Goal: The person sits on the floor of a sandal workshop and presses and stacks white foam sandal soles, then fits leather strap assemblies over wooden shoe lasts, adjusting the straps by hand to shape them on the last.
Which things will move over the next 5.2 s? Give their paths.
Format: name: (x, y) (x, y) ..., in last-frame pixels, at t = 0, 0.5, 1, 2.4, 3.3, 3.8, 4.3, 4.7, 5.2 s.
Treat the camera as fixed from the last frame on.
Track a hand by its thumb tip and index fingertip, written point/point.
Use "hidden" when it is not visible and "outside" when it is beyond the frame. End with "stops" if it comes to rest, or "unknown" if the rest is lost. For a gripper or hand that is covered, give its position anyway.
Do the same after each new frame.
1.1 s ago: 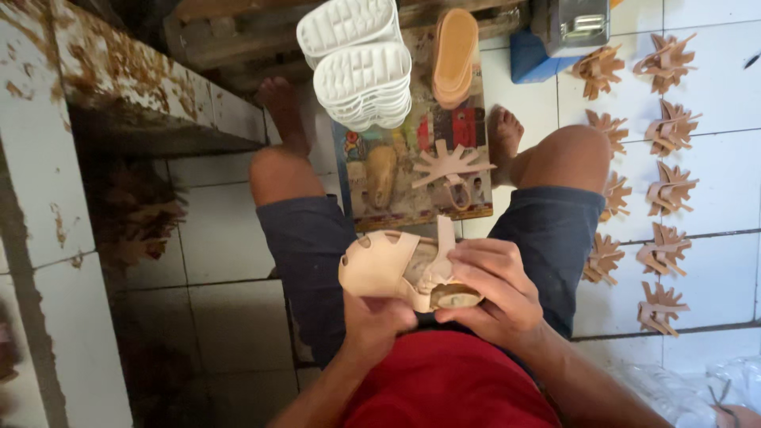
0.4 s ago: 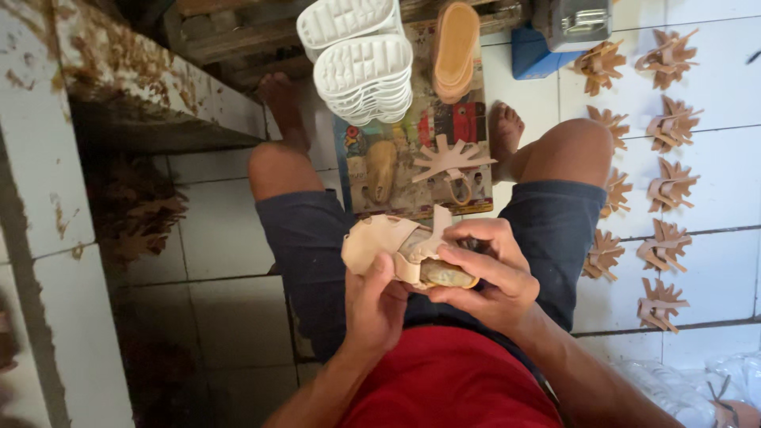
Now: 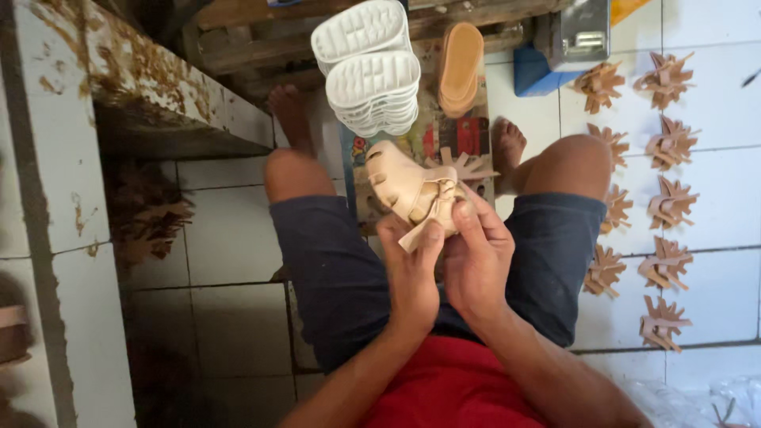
beige leather sandal on a wooden last: (413, 193) (422, 175) (327, 236) (353, 236) (361, 258) (377, 234) (377, 209) (389, 220) (387, 234)
left hand: (431, 229)/(413, 216) (419, 231)/(389, 227) (331, 239)/(319, 233) (353, 262)/(335, 240) (355, 287)/(332, 279) (349, 268)/(336, 264) (332, 252)/(374, 237) (355, 256)/(395, 241) (353, 259)/(380, 252)
right hand: (464, 212)/(457, 188) (451, 213)/(442, 203) (329, 242)/(315, 228) (351, 251)/(341, 201) (352, 243)/(345, 235) (386, 220)/(358, 191) (351, 176)/(350, 195) (367, 186)/(378, 200) (372, 222)/(376, 194)

